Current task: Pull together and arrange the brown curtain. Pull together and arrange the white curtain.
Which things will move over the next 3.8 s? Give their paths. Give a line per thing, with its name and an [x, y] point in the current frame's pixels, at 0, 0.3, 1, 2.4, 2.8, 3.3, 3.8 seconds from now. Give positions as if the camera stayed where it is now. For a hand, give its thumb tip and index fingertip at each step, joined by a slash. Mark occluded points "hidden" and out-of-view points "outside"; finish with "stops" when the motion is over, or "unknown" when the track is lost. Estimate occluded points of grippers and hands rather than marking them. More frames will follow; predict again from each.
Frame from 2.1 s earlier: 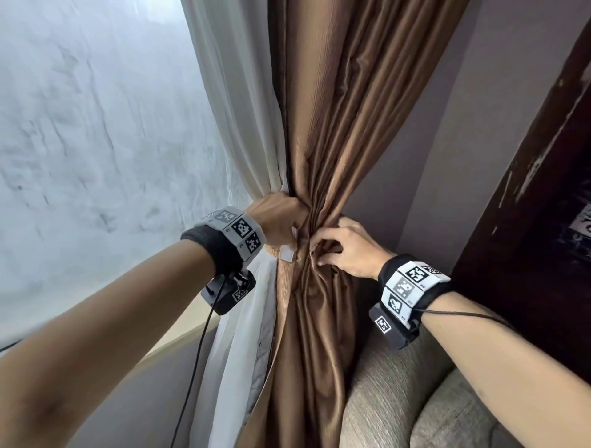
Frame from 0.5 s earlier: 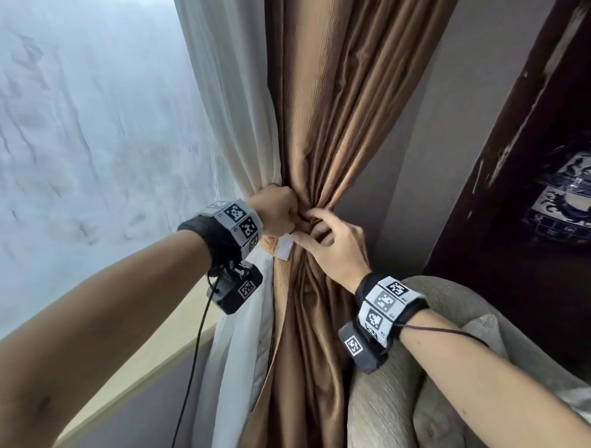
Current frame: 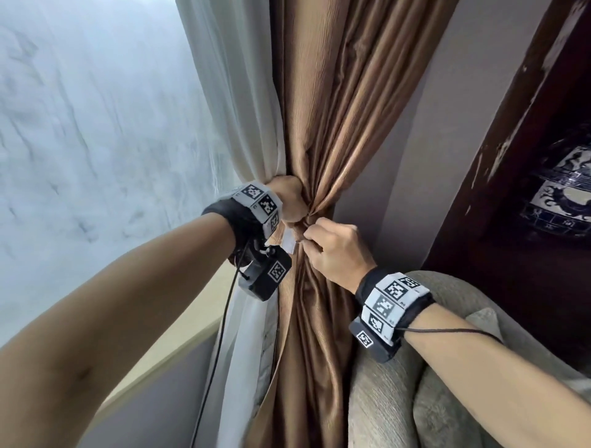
brown curtain: [316, 201] [321, 201] [311, 194] [367, 206] [365, 245] hidden hidden
brown fabric tieback: [305, 224] [315, 222] [303, 216] [320, 255] [332, 287] hidden hidden
left hand: [301, 211]/[300, 214] [303, 201]/[297, 196] [293, 203]/[287, 205] [279, 243]/[284, 246] outside unknown
right hand: [306, 235]/[312, 243] [300, 243]/[302, 253] [283, 254]/[274, 237] [312, 221]/[303, 239] outside unknown

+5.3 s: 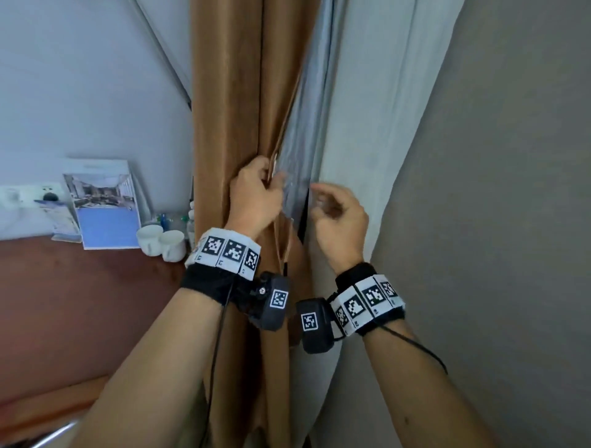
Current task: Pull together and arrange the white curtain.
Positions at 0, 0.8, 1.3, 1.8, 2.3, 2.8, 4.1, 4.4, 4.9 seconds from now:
brown curtain with silver lining: [240, 176] [222, 176] stops
white sheer curtain: [356, 171] [327, 201] [336, 200] [333, 205] [329, 218] [306, 236] [290, 218] [297, 227] [295, 230]
left hand: [280, 171]/[278, 179] [311, 177]/[313, 170] [310, 167]/[317, 182] [324, 176]/[333, 176] [326, 233]/[330, 216] [294, 221]/[302, 212] [289, 234]/[288, 218] [277, 213]/[279, 210] [278, 216]/[282, 211]
right hand: [313, 208]/[313, 183] [330, 191]/[323, 175] [331, 196]/[340, 177] [324, 179]/[328, 172] [305, 214]/[315, 199] [311, 225]/[327, 217] [278, 220]/[272, 216] [319, 221]/[327, 220] [314, 199]/[305, 206]

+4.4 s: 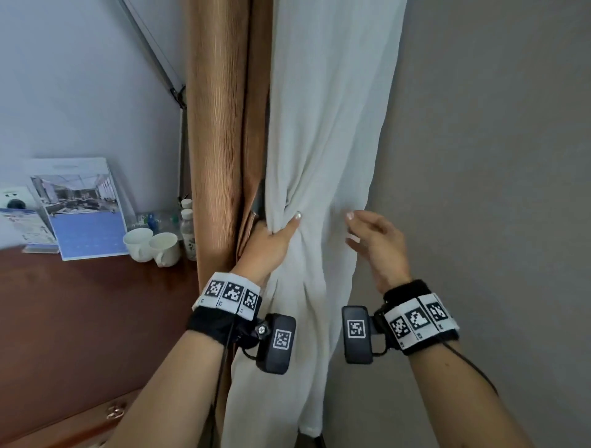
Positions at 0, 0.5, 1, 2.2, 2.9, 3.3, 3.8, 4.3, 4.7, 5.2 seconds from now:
brown curtain with silver lining: [226, 199] [226, 199] [226, 199] [226, 199] [226, 199] [226, 199] [226, 199] [226, 199] [253, 223] [257, 224]
white sheer curtain: [312, 222] [309, 226] [315, 253] [311, 253] [307, 259] [307, 258] [294, 257] [359, 240] [334, 235] [347, 236]
left hand: [299, 210]/[297, 206] [300, 213]/[300, 206] [338, 257]/[323, 225] [329, 260]/[321, 240] [330, 278]/[326, 246] [316, 269]/[312, 255] [312, 265]/[304, 240] [326, 265]/[320, 250] [285, 225]/[248, 220] [254, 200]/[256, 197]
right hand: [345, 216]/[350, 214] [337, 191]/[323, 199] [328, 241]/[314, 235] [383, 222]/[373, 213] [312, 255]/[302, 247] [343, 245]/[354, 223] [306, 238]/[286, 228] [341, 235]/[341, 234] [307, 228]/[318, 231] [320, 234]/[332, 235]

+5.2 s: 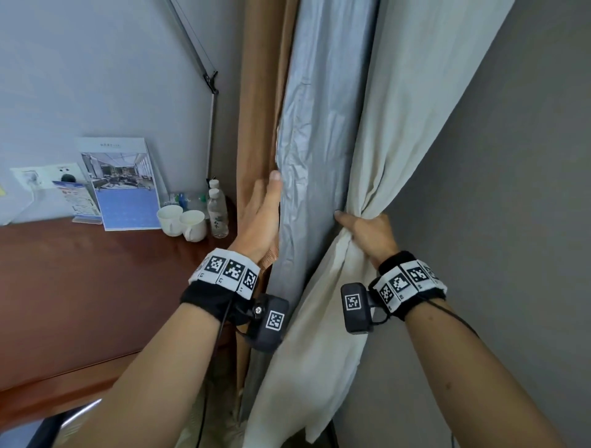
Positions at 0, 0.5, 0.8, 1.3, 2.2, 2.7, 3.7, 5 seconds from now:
brown curtain with silver lining: [277, 194] [284, 195] [284, 188] [278, 176] [210, 148] [198, 147] [318, 167] [311, 167]
white sheer curtain: [362, 212] [348, 226] [357, 217] [325, 199] [261, 178] [260, 181] [283, 171] [272, 176]
left hand: [275, 171]/[278, 171] [316, 239]/[330, 208] [319, 233]/[324, 208] [339, 183]/[328, 169] [274, 174]/[269, 154] [279, 182]/[276, 159] [303, 167]/[292, 154] [292, 200]/[301, 174]
right hand: [336, 210]/[347, 211] [316, 246]/[314, 220] [326, 225]/[334, 212] [307, 227]/[295, 216] [308, 167]/[333, 153] [267, 175]/[257, 163] [286, 195]/[287, 196] [291, 199]/[299, 185]

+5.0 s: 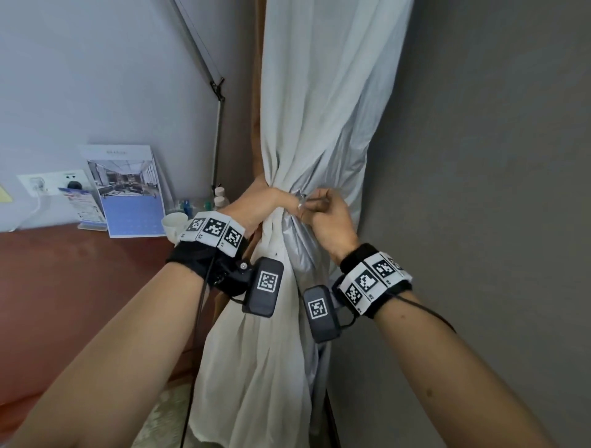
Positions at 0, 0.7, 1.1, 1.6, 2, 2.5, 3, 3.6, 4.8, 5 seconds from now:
brown curtain with silver lining: [323, 185] [296, 194] [303, 190] [319, 186] [291, 192] [290, 192] [297, 194] [301, 194] [305, 193] [311, 193]
white sheer curtain: [280, 189] [264, 181] [263, 178] [278, 187] [237, 180] [248, 176] [254, 178] [264, 181] [271, 179] [290, 185]
left hand: [301, 215]/[310, 187] [287, 214]/[288, 186] [275, 181]/[261, 161] [316, 189]/[288, 170] [264, 190]/[259, 170] [279, 206]/[288, 197] [276, 182]/[259, 167] [285, 189]/[281, 177] [294, 180]/[278, 169] [308, 182]/[290, 169]
right hand: [299, 212]/[308, 198] [292, 211]/[290, 193] [304, 190]/[323, 198] [297, 229]/[287, 214] [301, 195]/[323, 182] [282, 201]/[286, 199] [306, 190]/[312, 194] [301, 217]/[283, 204] [314, 182]/[318, 192] [314, 193]/[316, 206]

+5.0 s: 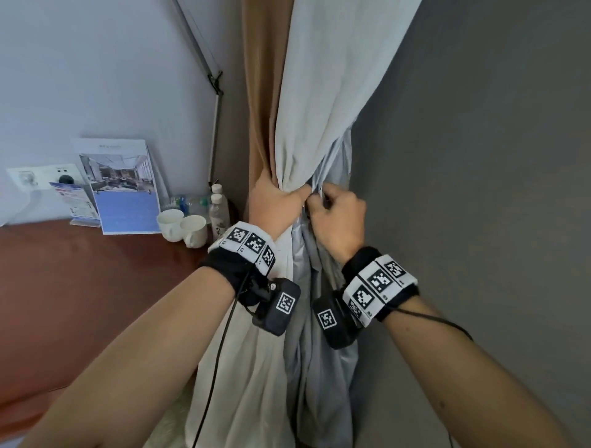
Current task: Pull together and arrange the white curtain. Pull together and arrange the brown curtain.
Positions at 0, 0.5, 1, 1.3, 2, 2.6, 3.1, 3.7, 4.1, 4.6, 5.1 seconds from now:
brown curtain with silver lining: [312, 194] [299, 172] [337, 196] [345, 195] [343, 193] [343, 193] [339, 192] [347, 190] [350, 193] stops
white sheer curtain: [291, 185] [341, 207] [405, 196] [402, 198] [411, 192] [418, 190] [405, 192] [416, 190] [424, 188] [421, 191] [419, 194]
left hand: [310, 182]/[290, 168] [350, 199]/[356, 201] [363, 224]/[335, 187] [377, 205]/[357, 176] [380, 199]/[360, 188] [329, 186]/[324, 177] [352, 197]/[360, 197] [370, 185]/[385, 191] [351, 205]/[361, 219] [329, 159]/[341, 166] [341, 171]/[369, 185]
right hand: [316, 194]/[318, 207] [289, 223]/[310, 190] [361, 226]/[356, 210] [348, 234]/[351, 222] [354, 231]/[355, 210] [362, 229]/[360, 204] [352, 229]/[349, 205] [369, 231]/[363, 212] [380, 225]/[374, 210] [377, 228]/[371, 212] [375, 231]/[374, 218]

